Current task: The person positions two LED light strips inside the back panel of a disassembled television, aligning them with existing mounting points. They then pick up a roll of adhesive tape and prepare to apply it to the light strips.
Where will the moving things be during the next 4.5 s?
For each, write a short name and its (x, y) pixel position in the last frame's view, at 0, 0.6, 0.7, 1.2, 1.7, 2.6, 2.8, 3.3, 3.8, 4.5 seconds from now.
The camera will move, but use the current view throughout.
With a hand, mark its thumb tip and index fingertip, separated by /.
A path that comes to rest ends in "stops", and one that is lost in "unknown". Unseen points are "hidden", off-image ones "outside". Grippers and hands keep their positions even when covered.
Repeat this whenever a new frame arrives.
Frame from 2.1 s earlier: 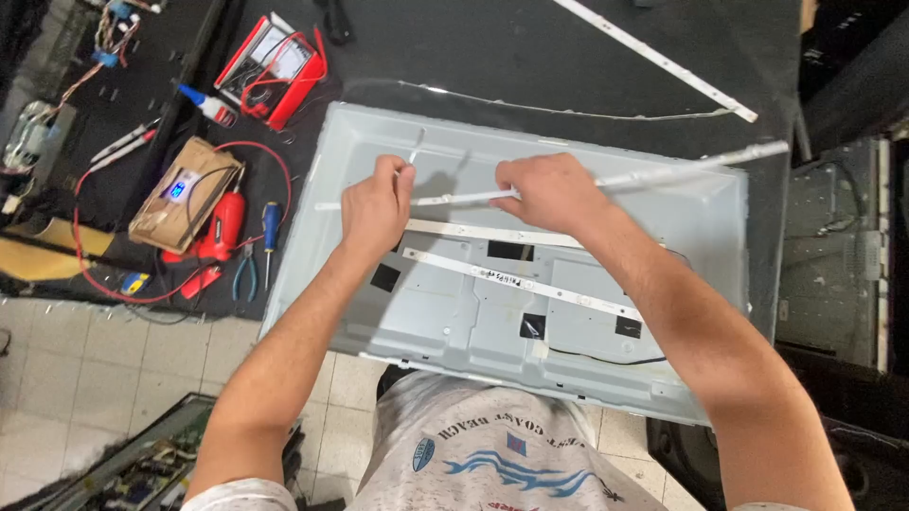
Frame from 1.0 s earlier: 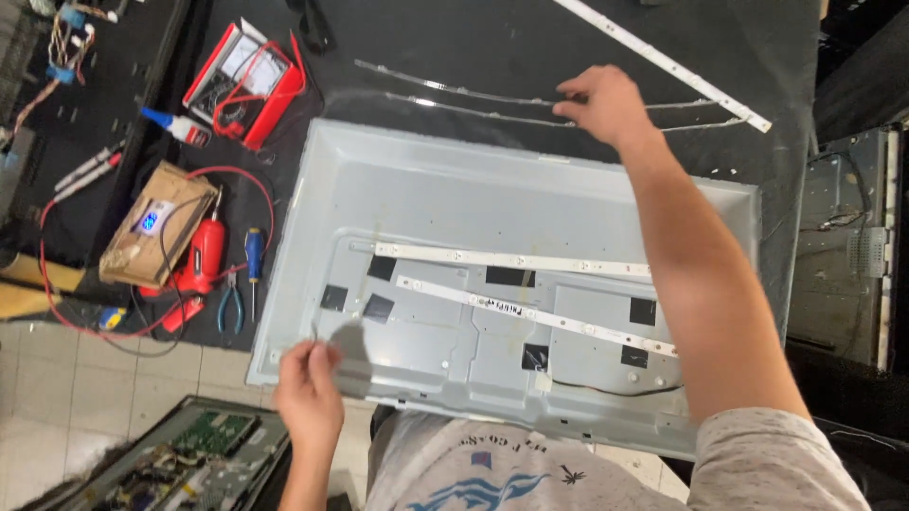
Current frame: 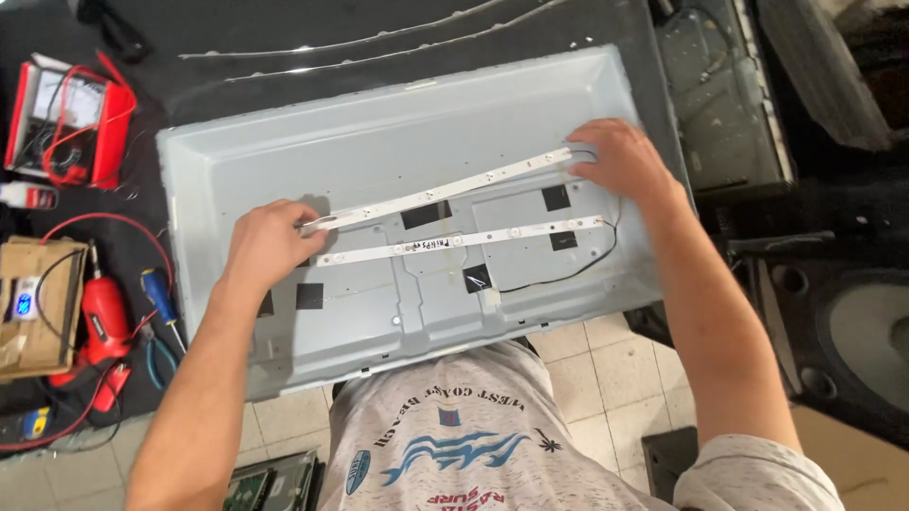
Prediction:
plain white LED strip with wire: (443, 192) (432, 179) (433, 177) (433, 169) (431, 171) (431, 172) (429, 171) (423, 174) (425, 175) (417, 174)
metal tweezers: (314, 223) (298, 213) (296, 207) (307, 186) (307, 186) (325, 194) (324, 193) (318, 195) (323, 197) (346, 216)
left hand: (324, 234)/(314, 222) (310, 217)/(304, 208) (313, 212)/(307, 201) (314, 197)/(309, 184) (316, 202)/(309, 190) (310, 202)/(318, 201) (310, 202)/(316, 200) (315, 202)/(315, 198) (318, 205)/(318, 198) (342, 220)/(343, 206)
right hand: (575, 172)/(569, 141) (568, 161)/(563, 140) (569, 158)/(565, 137) (564, 151)/(563, 139) (560, 151)/(563, 136) (547, 158)/(550, 147) (454, 197)/(450, 163) (415, 220)/(432, 171) (411, 220)/(432, 174) (460, 200)/(495, 162)

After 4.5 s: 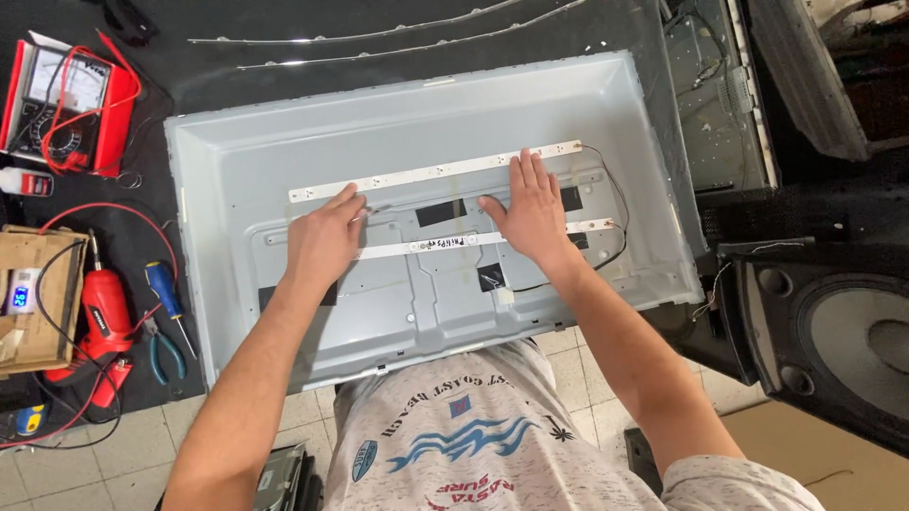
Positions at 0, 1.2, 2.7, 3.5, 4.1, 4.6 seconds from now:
plain white LED strip with wire: (438, 170) (451, 159) (451, 165) (455, 163) (443, 166) (441, 168)
metal tweezers: (366, 210) (363, 172) (348, 180) (341, 175) (271, 186) (265, 182)
left hand: (362, 214)/(363, 200) (361, 195)/(358, 182) (361, 191)/(353, 182) (352, 189)/(340, 176) (285, 186)/(280, 182) (285, 196)/(281, 193)
right hand: (480, 198)/(514, 161) (547, 139)/(541, 139) (539, 156)/(531, 148) (500, 185)/(514, 154) stops

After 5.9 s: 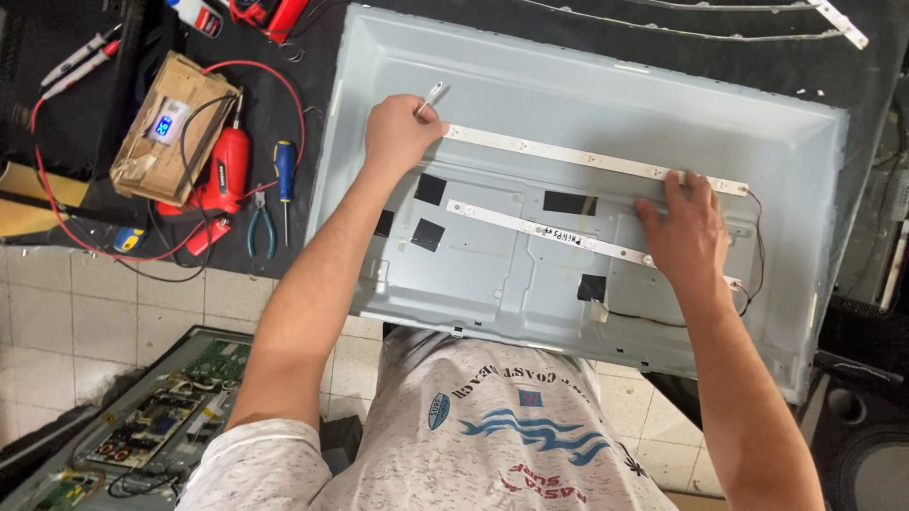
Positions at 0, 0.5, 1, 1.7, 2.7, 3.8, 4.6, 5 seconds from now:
white LED strip with handwritten Philips label: (589, 244) (589, 244) (589, 244) (589, 244) (604, 252) (601, 272) stops
metal tweezers: (429, 98) (434, 103) hidden hidden (474, 213) (474, 251) stops
left hand: (443, 127)/(434, 131) (446, 130)/(434, 121) (514, 180)/(501, 144) (518, 179)/(496, 151) (477, 224)/(476, 212) (479, 256)/(481, 249) stops
right hand: (643, 204)/(670, 177) (640, 202)/(671, 176) (642, 202)/(674, 176) (646, 210)/(673, 181) (744, 306)/(753, 280) (750, 309)/(751, 298) stops

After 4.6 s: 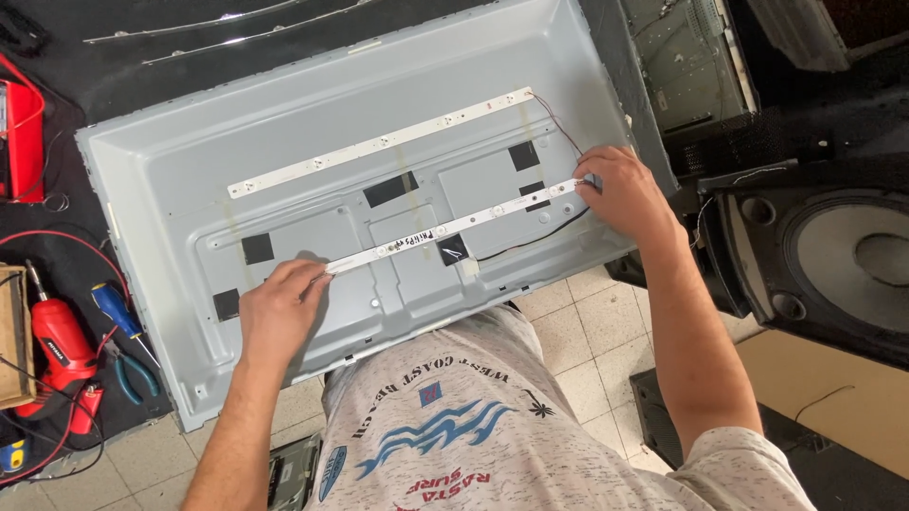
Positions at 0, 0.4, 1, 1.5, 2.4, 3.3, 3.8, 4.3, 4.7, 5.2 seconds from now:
metal tweezers: (321, 274) (321, 277) (316, 278) (310, 276) (306, 289) stops
left hand: (327, 276)/(324, 272) (330, 280)/(325, 275) (326, 279)/(322, 274) (319, 278)/(315, 273) (317, 292)/(315, 287) (313, 280)/(308, 275) stops
right hand: (580, 188)/(577, 179) (574, 189)/(574, 175) (570, 190)/(571, 175) (566, 189)/(567, 175) (565, 194)/(563, 177) (561, 189)/(561, 176) (561, 187)/(560, 173) (558, 193)/(561, 177) (501, 217)/(495, 198) (451, 273)/(469, 231)

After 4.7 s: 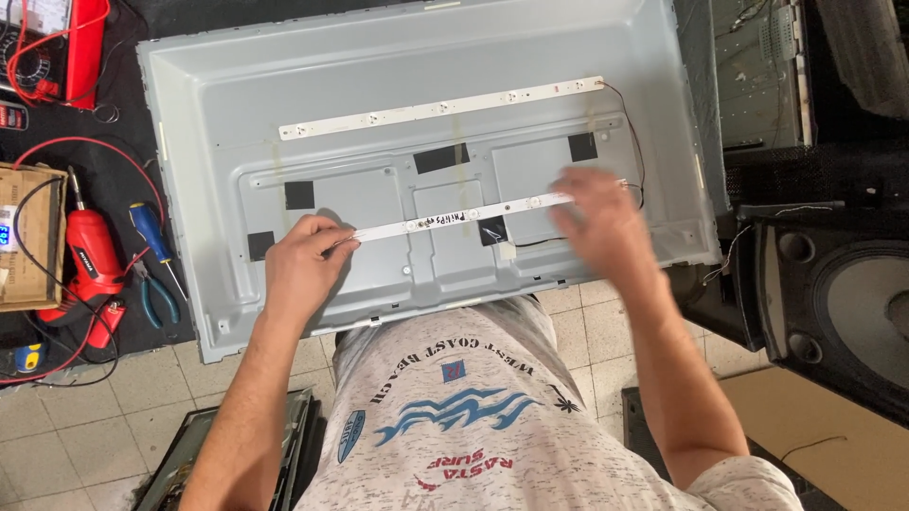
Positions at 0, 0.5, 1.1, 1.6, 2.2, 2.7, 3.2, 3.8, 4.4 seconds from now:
metal tweezers: (339, 243) (341, 244) (335, 245) (328, 243) (287, 213) (328, 222) stops
left hand: (354, 240)/(352, 234) (355, 241)/(352, 233) (352, 239)/(349, 233) (344, 242)/(338, 231) (293, 220)/(295, 213) (343, 234)/(339, 221) (348, 230)/(340, 220) (342, 234)/(339, 223) (338, 236)/(333, 227)
right hand: (554, 209)/(553, 189) (492, 257)/(516, 218) (491, 254)/(507, 215) (488, 254)/(497, 217) (497, 233)/(504, 204) (515, 208)/(511, 192) (503, 204)/(500, 195) (502, 205)/(502, 197) (499, 212)/(498, 201)

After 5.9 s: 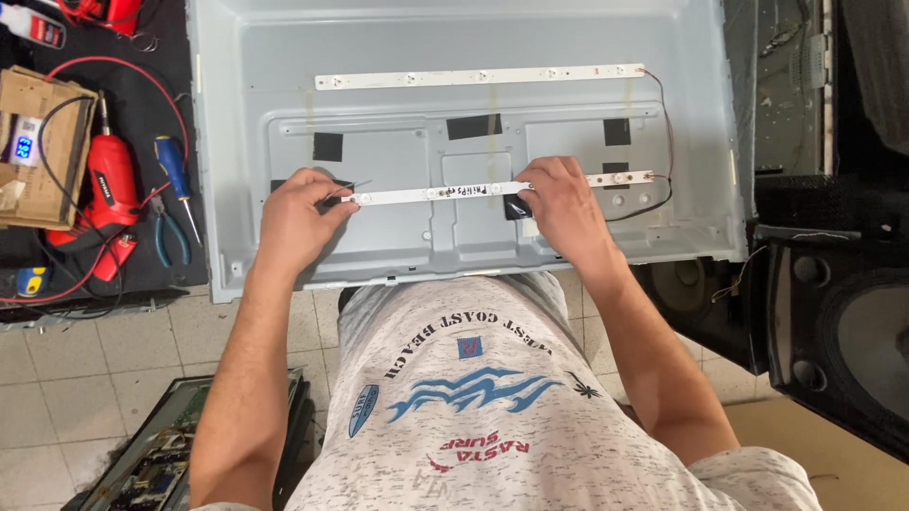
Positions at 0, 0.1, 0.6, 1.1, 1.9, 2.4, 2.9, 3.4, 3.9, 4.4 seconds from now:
metal tweezers: (341, 193) (339, 190) (338, 185) (339, 185) (317, 179) (323, 179) (323, 174) (315, 177) stops
left hand: (352, 205)/(349, 192) (351, 200)/(349, 190) (352, 196)/(348, 186) (353, 201)/(347, 190) (336, 191)/(330, 187) (341, 195)/(332, 192) (346, 195)/(331, 192) (342, 198)/(326, 195) stops
right hand: (521, 190)/(520, 183) (522, 188)/(520, 181) (522, 181)/(520, 177) (523, 185)/(520, 179) (522, 188)/(520, 179) (522, 188)/(521, 181) (518, 199)/(520, 176) (534, 225)/(565, 185) stops

